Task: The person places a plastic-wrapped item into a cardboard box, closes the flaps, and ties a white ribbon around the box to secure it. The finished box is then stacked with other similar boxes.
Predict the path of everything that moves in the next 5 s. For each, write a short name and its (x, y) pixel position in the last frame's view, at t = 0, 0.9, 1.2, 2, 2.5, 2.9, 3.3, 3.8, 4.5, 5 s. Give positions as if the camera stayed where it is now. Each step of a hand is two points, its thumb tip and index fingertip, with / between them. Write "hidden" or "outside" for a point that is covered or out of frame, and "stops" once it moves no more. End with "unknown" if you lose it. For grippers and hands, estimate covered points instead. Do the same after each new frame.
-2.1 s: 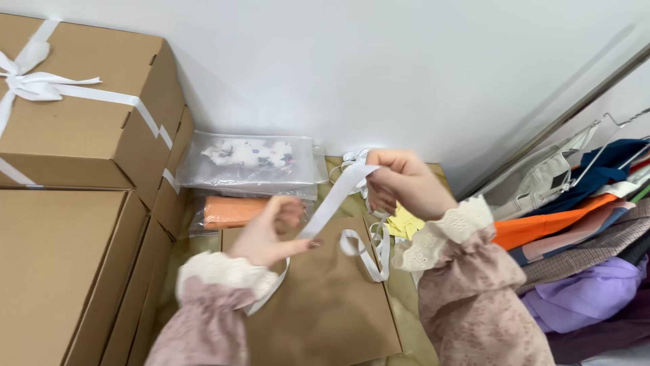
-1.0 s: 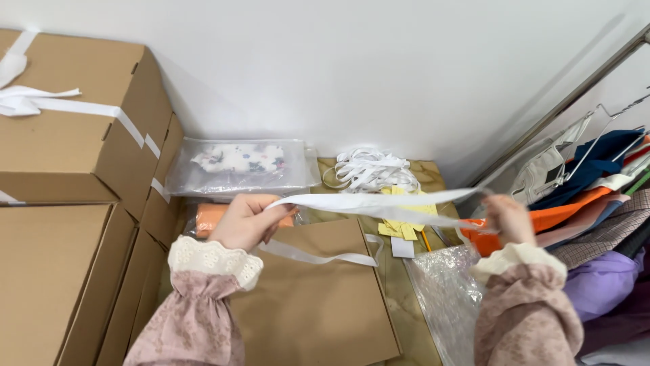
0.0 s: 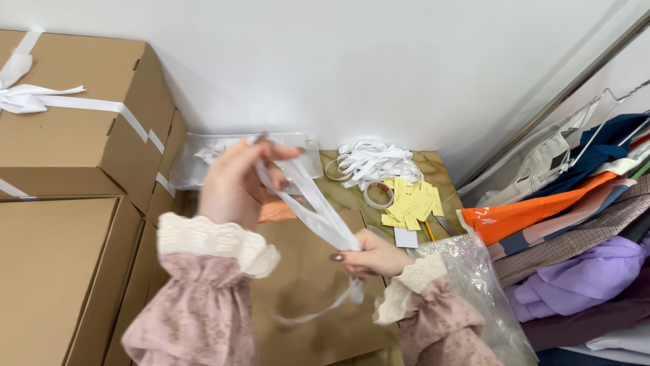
white ribbon: (317, 216) (420, 196) (396, 207) (327, 195) (289, 209) (338, 253) (336, 250) (341, 266) (355, 246) (356, 233)
left hand: (260, 144)/(269, 154) (342, 244)/(316, 188) (420, 278)/(405, 184) (348, 204)/(344, 229) (318, 204)/(317, 221) (358, 287)/(340, 276) (336, 285)/(323, 278) (332, 280)/(327, 272) (364, 266)/(355, 253) (355, 253)/(358, 266)
right hand: (336, 262)/(352, 278) (409, 186)/(432, 212) (385, 206)/(411, 232) (376, 238)/(364, 193) (341, 280)/(342, 285) (352, 251)/(355, 257) (358, 264)/(348, 225) (346, 277)/(345, 271) (366, 249)/(343, 233) (369, 233)/(359, 217)

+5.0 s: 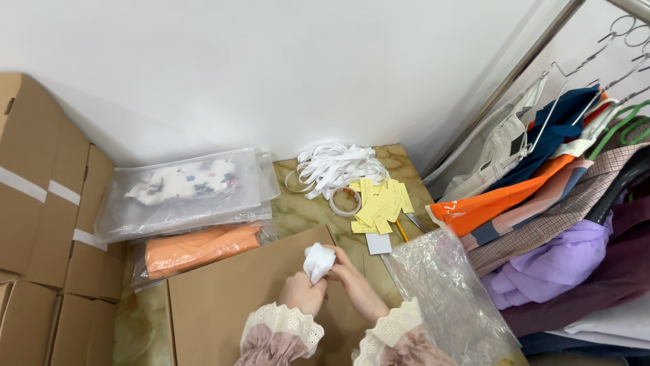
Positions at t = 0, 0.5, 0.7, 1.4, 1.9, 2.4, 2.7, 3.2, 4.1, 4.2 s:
white ribbon: (317, 264) (332, 251) (331, 239) (333, 149) hidden hidden hidden hidden hidden hidden
plain brown cardboard box: (264, 310) (264, 310) (264, 310) (264, 310) (264, 310) (285, 320) (287, 313) (286, 322) (318, 358) (320, 360)
left hand: (319, 285)/(325, 299) (329, 274)/(320, 266) (325, 262)/(310, 244) (247, 278)/(221, 262) (216, 303)/(181, 288) outside outside outside outside outside
right hand: (329, 268)/(317, 248) (325, 255)/(323, 248) (337, 229)/(333, 224) (340, 142)/(344, 153) (334, 206)/(340, 196) (339, 323)/(359, 306) (343, 334)/(347, 317) outside/(390, 358) outside outside

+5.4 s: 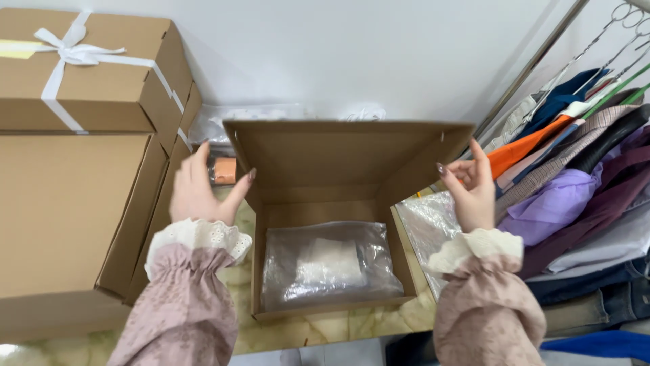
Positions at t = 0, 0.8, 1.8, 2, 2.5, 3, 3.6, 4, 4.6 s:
plain brown cardboard box: (330, 229) (318, 170) (358, 151) (353, 118) stops
clear plastic bag with beige item: (329, 264) (329, 264) (329, 264) (329, 264) (352, 259) (353, 270) (341, 202) (259, 111) (250, 120)
left hand: (250, 178)/(207, 143) (255, 165)/(251, 178) (306, 176)/(296, 166) (302, 177)/(299, 160) (318, 245)/(295, 231) (321, 271)/(296, 262) (297, 184)/(280, 178) (211, 99)/(195, 96) (209, 99)/(197, 84)
right hand: (441, 171)/(474, 139) (401, 152)/(406, 155) (423, 149)/(424, 149) (421, 147)/(439, 128) (389, 240)/(411, 232) (391, 252)/(396, 256) (376, 175)/(376, 173) (275, 81)/(289, 76) (271, 93)/(284, 82)

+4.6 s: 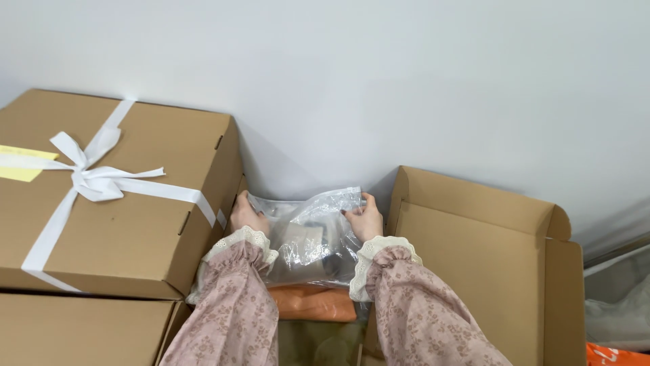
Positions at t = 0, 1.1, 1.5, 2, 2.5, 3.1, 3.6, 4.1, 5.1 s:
plain brown cardboard box: (472, 290) (472, 290) (472, 290) (465, 354) outside outside outside outside outside
left hand: (259, 216)/(246, 194) (282, 274)/(281, 230) (367, 247)/(351, 218) (390, 272)/(384, 279) (370, 347)/(365, 347) outside outside outside outside
right hand: (343, 214)/(360, 197) (308, 252)/(313, 220) (531, 250)/(570, 232) (564, 309)/(565, 312) outside outside outside outside outside

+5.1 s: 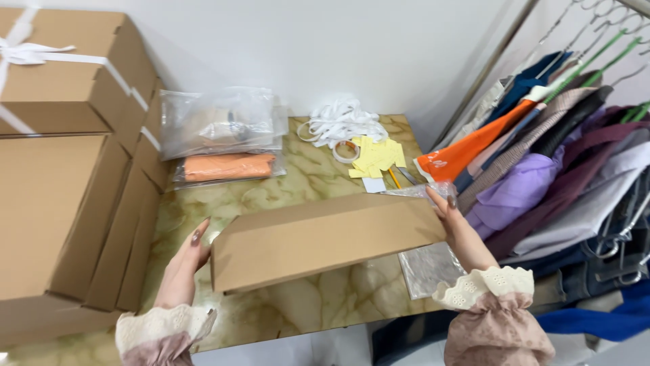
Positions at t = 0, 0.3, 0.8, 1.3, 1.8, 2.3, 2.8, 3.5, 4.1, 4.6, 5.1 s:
plain brown cardboard box: (327, 239) (316, 236) (311, 225) (310, 216) (311, 213) (308, 213) (301, 209) (311, 258) (295, 233) (293, 236) (295, 257)
left hand: (198, 237)/(208, 221) (197, 239)/(200, 212) (202, 228)/(192, 204) (197, 202)/(192, 214) (192, 193)/(186, 209) (194, 198)/(183, 211) (214, 187)/(186, 198) (225, 297)/(186, 261) (267, 276)/(246, 251) (244, 264)/(223, 245) (229, 295)/(207, 282)
right hand: (450, 196)/(429, 184) (429, 180)/(411, 171) (407, 166)/(402, 164) (401, 143)/(409, 162) (399, 140)/(405, 162) (398, 142)/(402, 155) (383, 179)/(389, 151) (401, 271)/(424, 219) (341, 258)/(348, 235) (342, 242)/(362, 218) (367, 276)/(383, 270)

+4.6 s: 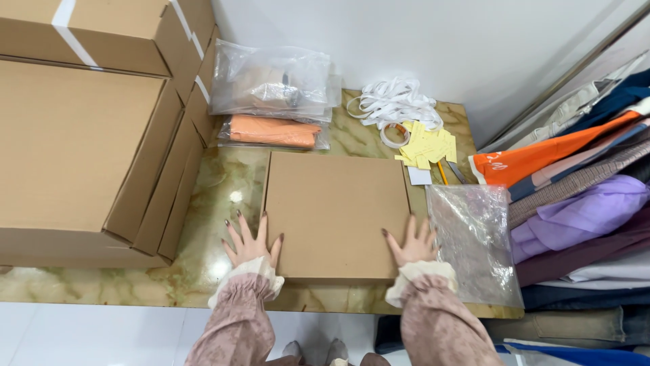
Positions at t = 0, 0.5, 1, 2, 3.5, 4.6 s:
plain brown cardboard box: (335, 219) (334, 240) (340, 269) outside outside (72, 104)
cardboard box with white bow and yellow label: (86, 22) (86, 22) (86, 22) (86, 22) (86, 22) outside
left hand: (282, 238)/(264, 215) (266, 268)/(245, 250) (253, 303)/(227, 269) outside outside outside
right hand: (385, 234)/(410, 213) (403, 273)/(418, 270) (433, 342)/(432, 309) (197, 334)/(213, 295) outside/(19, 153) outside

